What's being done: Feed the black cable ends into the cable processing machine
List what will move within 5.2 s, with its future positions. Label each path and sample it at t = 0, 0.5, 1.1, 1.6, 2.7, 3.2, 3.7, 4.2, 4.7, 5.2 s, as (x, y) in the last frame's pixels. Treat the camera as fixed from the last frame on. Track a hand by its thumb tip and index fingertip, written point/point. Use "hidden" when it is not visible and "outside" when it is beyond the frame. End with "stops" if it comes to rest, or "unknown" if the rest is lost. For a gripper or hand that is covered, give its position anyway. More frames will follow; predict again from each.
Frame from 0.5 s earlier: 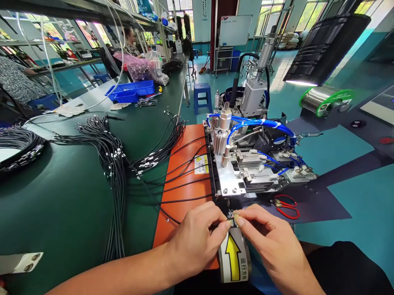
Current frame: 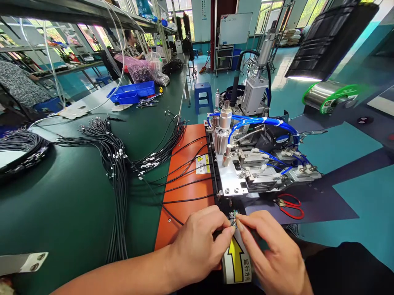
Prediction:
left hand: (229, 228)/(228, 237) (232, 234)/(230, 242) (232, 233)/(229, 239) (231, 232)/(229, 239) (232, 235)/(230, 241) (234, 233)/(233, 240) (224, 222)/(240, 221) (220, 219)/(238, 218) stops
right hand: (242, 228)/(236, 221) (240, 214)/(245, 231) (245, 222)/(241, 226) (245, 224)/(245, 233) (246, 221)/(244, 232) (246, 219)/(246, 233) (245, 211)/(243, 220) (242, 208)/(240, 217) stops

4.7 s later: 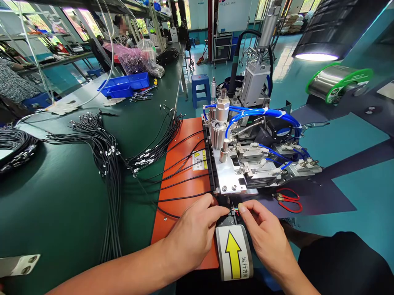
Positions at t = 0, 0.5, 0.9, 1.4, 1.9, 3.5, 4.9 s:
black cable: (169, 213) (169, 213) (170, 213) (169, 213) (169, 213) (168, 214) (177, 205)
left hand: (218, 216)/(235, 215) (215, 216)/(233, 215) (215, 216)/(232, 216) (214, 217)/(231, 217) (216, 218)/(230, 219) (217, 217)/(230, 218) (220, 232)/(222, 230)
right hand: (239, 205)/(236, 214) (239, 205)/(238, 216) (239, 205)/(237, 214) (239, 205)/(237, 215) (239, 206)/(238, 214) (241, 213)/(234, 205) unknown

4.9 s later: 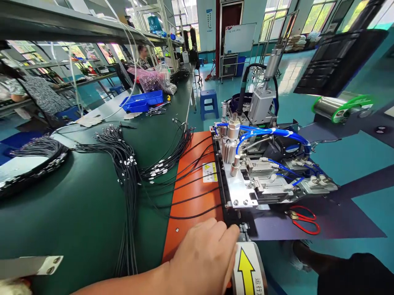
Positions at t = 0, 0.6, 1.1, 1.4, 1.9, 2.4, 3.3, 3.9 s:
black cable: hidden hidden hidden hidden (165, 252) (161, 257) (181, 214) (194, 213)
bundle of black cables: (130, 182) (130, 182) (129, 193) (122, 213) (141, 212) (138, 210) (142, 185) (142, 185)
left hand: (234, 247)/(235, 245) (221, 243)/(209, 251) (139, 247)/(128, 232) (134, 239)/(130, 236) (157, 261)/(153, 232) (162, 232)/(154, 233) (241, 251)/(241, 248) (250, 240)/(252, 241)

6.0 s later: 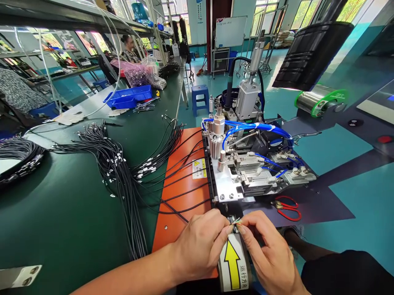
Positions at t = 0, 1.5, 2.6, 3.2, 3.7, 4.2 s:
left hand: (229, 229)/(229, 238) (231, 232)/(233, 237) (225, 231)/(233, 229) (220, 225)/(232, 223) stops
right hand: (244, 227)/(239, 232) (244, 221)/(242, 236) (240, 215)/(237, 222) stops

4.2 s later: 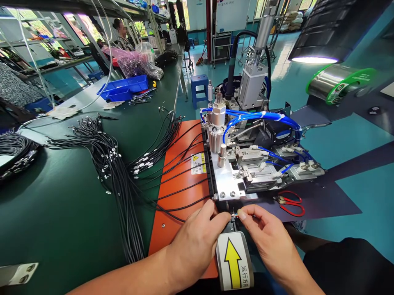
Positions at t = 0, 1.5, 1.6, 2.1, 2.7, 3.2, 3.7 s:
right hand: (240, 211)/(237, 219) (239, 210)/(238, 220) (239, 209)/(237, 220) (240, 219)/(241, 226) (241, 215)/(235, 210) (240, 212)/(238, 218) (240, 208)/(237, 216)

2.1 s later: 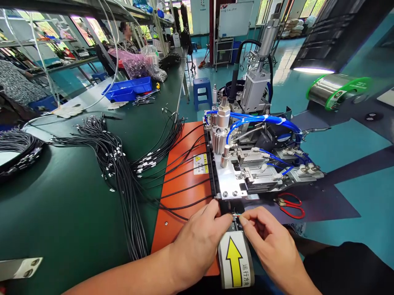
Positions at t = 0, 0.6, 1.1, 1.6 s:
right hand: (242, 218)/(242, 225) (243, 214)/(237, 210) (242, 211)/(240, 217) (242, 207)/(239, 216)

